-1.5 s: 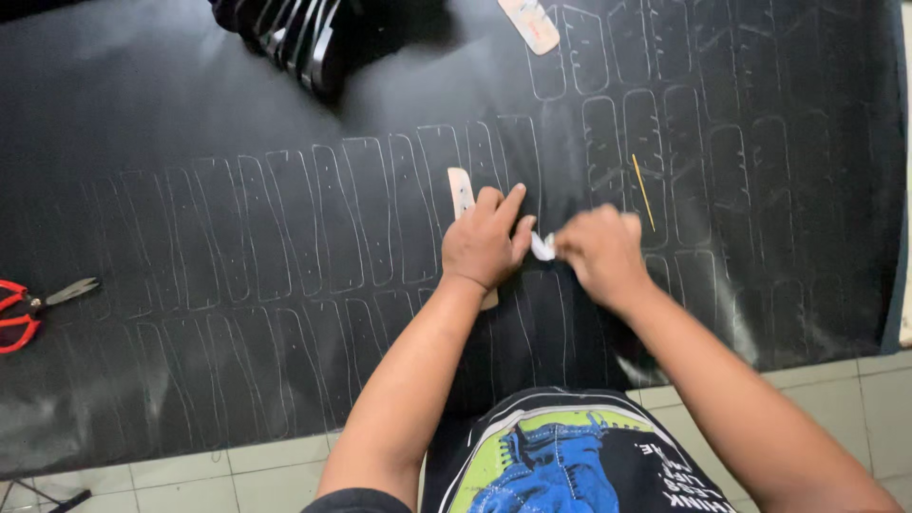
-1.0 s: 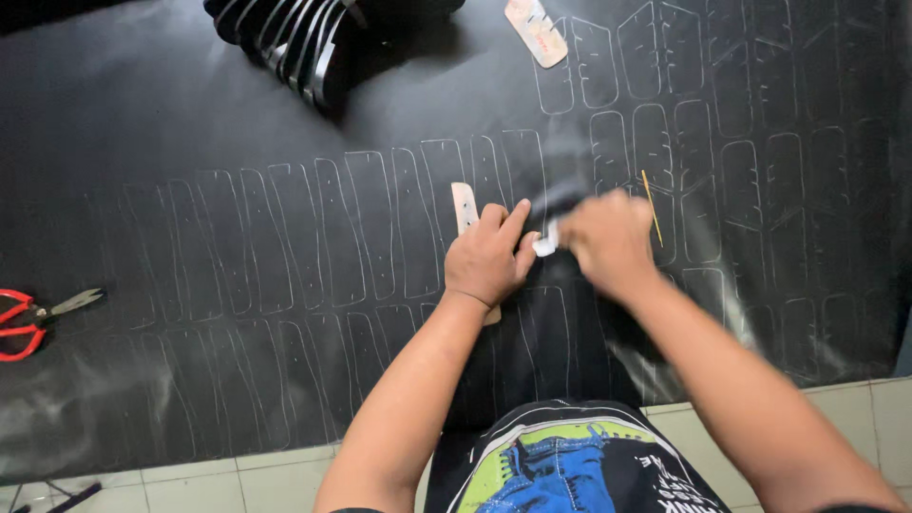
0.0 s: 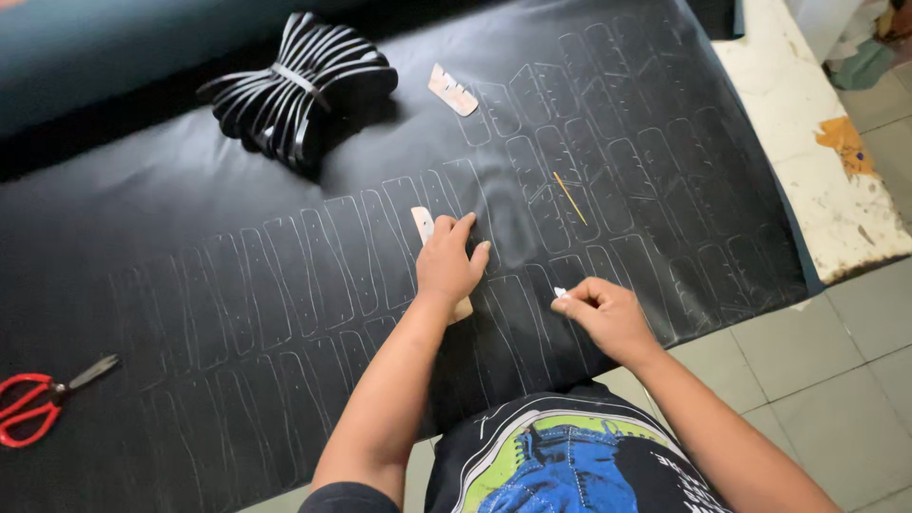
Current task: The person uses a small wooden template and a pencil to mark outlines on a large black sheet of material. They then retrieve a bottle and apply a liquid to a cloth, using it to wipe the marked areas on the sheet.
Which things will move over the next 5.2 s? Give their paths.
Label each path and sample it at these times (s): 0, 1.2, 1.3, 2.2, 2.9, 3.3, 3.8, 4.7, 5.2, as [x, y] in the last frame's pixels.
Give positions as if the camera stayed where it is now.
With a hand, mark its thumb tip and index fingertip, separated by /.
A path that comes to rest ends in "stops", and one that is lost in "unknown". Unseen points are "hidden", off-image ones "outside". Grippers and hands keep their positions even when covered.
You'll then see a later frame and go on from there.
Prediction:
small white cloth wad: [560, 294] [383, 388] [362, 365] [289, 296] stops
thin yellow marking pencil: [570, 198] [570, 198] [570, 198] [570, 198] [579, 186] [638, 216] [747, 196] [866, 329] [792, 391]
left hand: [486, 245]/[472, 216] [387, 388]/[387, 382] [363, 365]/[364, 357] [419, 327]/[407, 305] [476, 265]/[466, 270] [470, 265]/[461, 266] [466, 271]/[456, 273] [520, 348]/[498, 321] [458, 450]/[435, 423]
right hand: [561, 305]/[567, 306] [561, 442]/[563, 436] [564, 428]/[564, 423] [561, 360]/[554, 347] [573, 209]/[579, 203] [622, 229]/[609, 226] [726, 199]/[714, 184] [805, 317]/[804, 306] [752, 369]/[745, 363]

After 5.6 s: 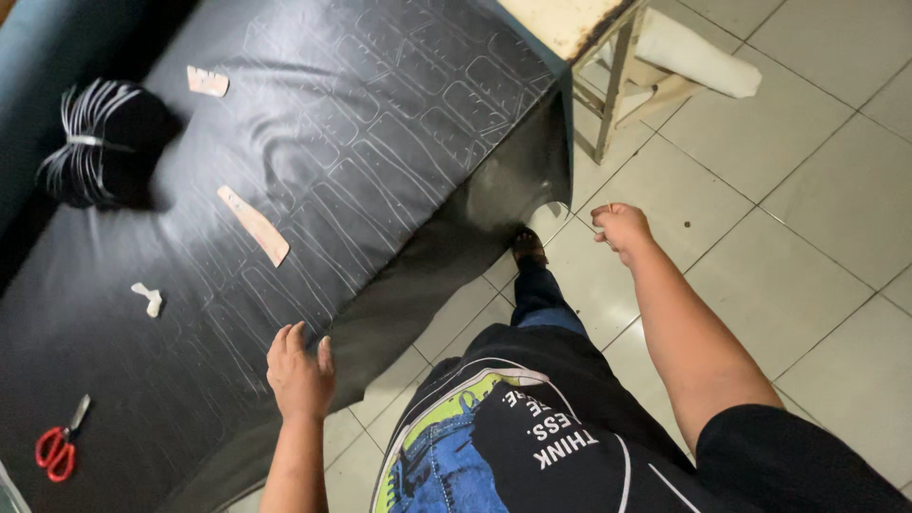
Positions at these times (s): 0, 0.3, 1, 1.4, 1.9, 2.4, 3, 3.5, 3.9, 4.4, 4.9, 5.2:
thin yellow marking pencil: [604, 211] [600, 212] [566, 196] [539, 205] [517, 198] [533, 174] [552, 122] [520, 62] [423, 101] outside outside [356, 3]
left hand: [327, 338]/[299, 320] [334, 328]/[308, 309] [332, 325]/[304, 312] [327, 322]/[299, 308] [390, 258]/[373, 222] [404, 257]/[381, 212] [398, 250]/[373, 215] [374, 215]/[357, 200] [340, 204]/[343, 216] stops
right hand: [588, 213]/[582, 207] [584, 215]/[578, 199] [552, 202]/[555, 168] [524, 208]/[518, 180] [509, 205]/[512, 161] [517, 175]/[542, 141] [534, 124]/[559, 95] [505, 73]/[516, 50] [429, 125]/[423, 108] [433, 31]/[436, 6] [397, 25]/[396, 1] [369, 31]/[361, 6]

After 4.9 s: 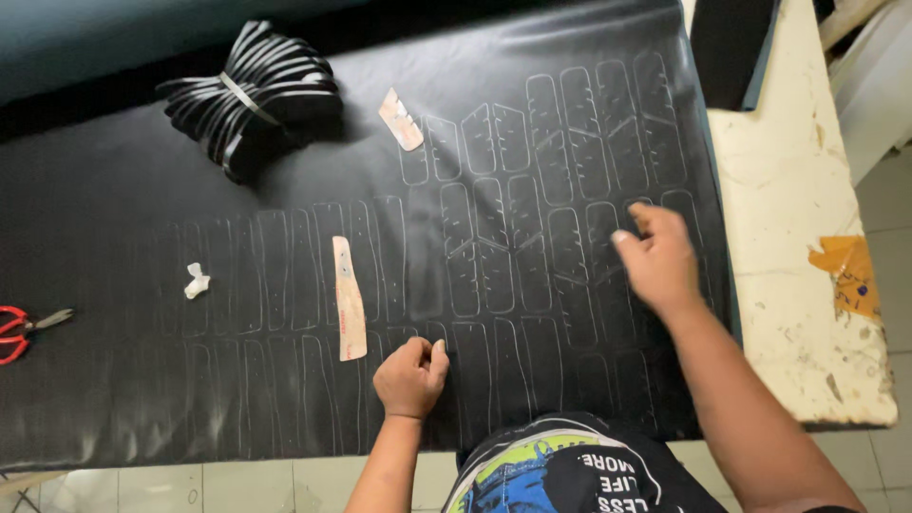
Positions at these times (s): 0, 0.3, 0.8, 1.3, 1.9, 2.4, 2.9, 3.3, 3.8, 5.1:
thin yellow marking pencil: [640, 225] [605, 202] [615, 154] [543, 228] [511, 285] [510, 268] hidden hidden hidden hidden
right hand: [620, 236]/[636, 208] [590, 213]/[601, 181] [591, 162]/[630, 111] [530, 235]/[529, 212] [508, 301]/[501, 274] [508, 288]/[501, 255] [509, 279]/[505, 221] stops

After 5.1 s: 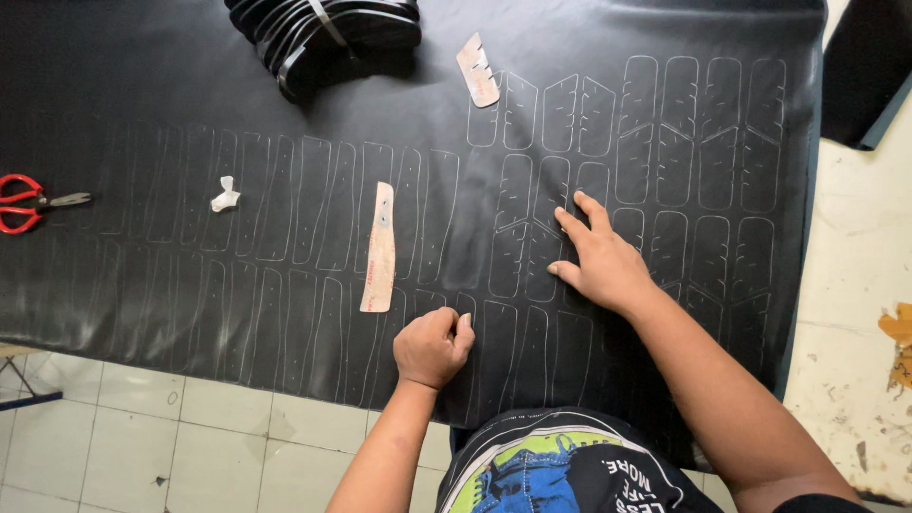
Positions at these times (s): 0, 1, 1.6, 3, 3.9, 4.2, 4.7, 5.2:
thin yellow marking pencil: hidden [547, 175] [492, 69] [536, 288] [543, 304] stops
short notched template: [477, 71] [477, 71] [477, 65] [523, 288] [530, 306] stops
left hand: [466, 315]/[453, 331] [467, 314]/[455, 331] [465, 313]/[454, 329] [412, 305]/[389, 268] stops
right hand: [553, 271]/[562, 212] [534, 198]/[546, 173] [466, 95]/[495, 62] [516, 307]/[537, 280] [518, 326]/[548, 300] stops

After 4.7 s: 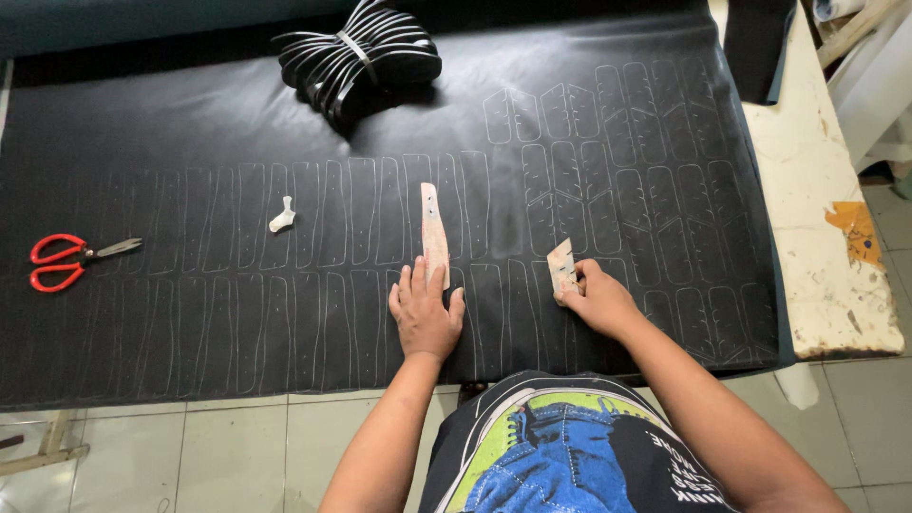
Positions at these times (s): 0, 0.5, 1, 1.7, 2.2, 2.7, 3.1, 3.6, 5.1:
thin yellow marking pencil: [571, 268] [570, 270] [570, 272] [573, 274] [578, 285] [577, 299] [578, 290] [534, 268] hidden
short notched template: [563, 271] [560, 270] [560, 270] [562, 271] [564, 278] [567, 297] [559, 282] [520, 243] [510, 235]
left hand: [459, 293]/[439, 265] [457, 294]/[438, 266] [458, 294]/[438, 266] [459, 295]/[439, 268] [531, 314]/[530, 272] [511, 188]/[514, 160] [496, 249]/[498, 216] [503, 279]/[502, 252] [502, 263]/[502, 233]
right hand: [557, 295]/[575, 270] [557, 294]/[574, 272] [556, 293]/[574, 273] [558, 292]/[577, 273] [561, 299]/[581, 285] [569, 312]/[579, 309] [558, 295]/[563, 295] [518, 276]/[524, 249] [535, 259]/[526, 238]

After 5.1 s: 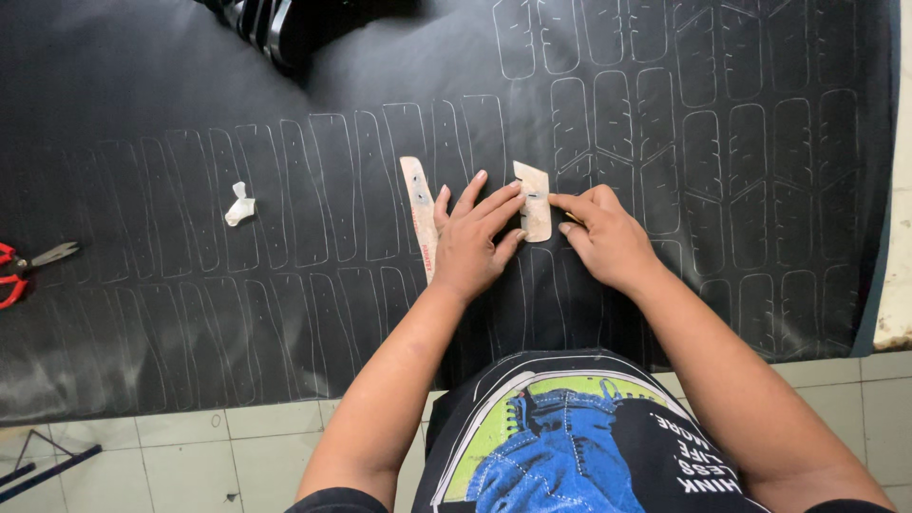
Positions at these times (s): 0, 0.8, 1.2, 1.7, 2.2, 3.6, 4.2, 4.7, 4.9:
thin yellow marking pencil: hidden hidden hidden hidden [564, 211] [542, 202] [534, 183] [530, 174] [529, 157]
left hand: [522, 235]/[523, 197] [521, 237]/[522, 201] [521, 237]/[522, 199] [521, 237]/[523, 203] [524, 245]/[533, 219] [566, 257]/[543, 210] [562, 244]/[538, 200] [542, 235]/[544, 221] [531, 236]/[540, 225]
right hand: [565, 228]/[552, 198] [562, 232]/[551, 200] [563, 233]/[551, 201] [565, 235]/[553, 202] [564, 219]/[558, 204] [532, 211]/[536, 211] [529, 192]/[530, 191] [534, 172]/[531, 170] [533, 159]/[528, 155]

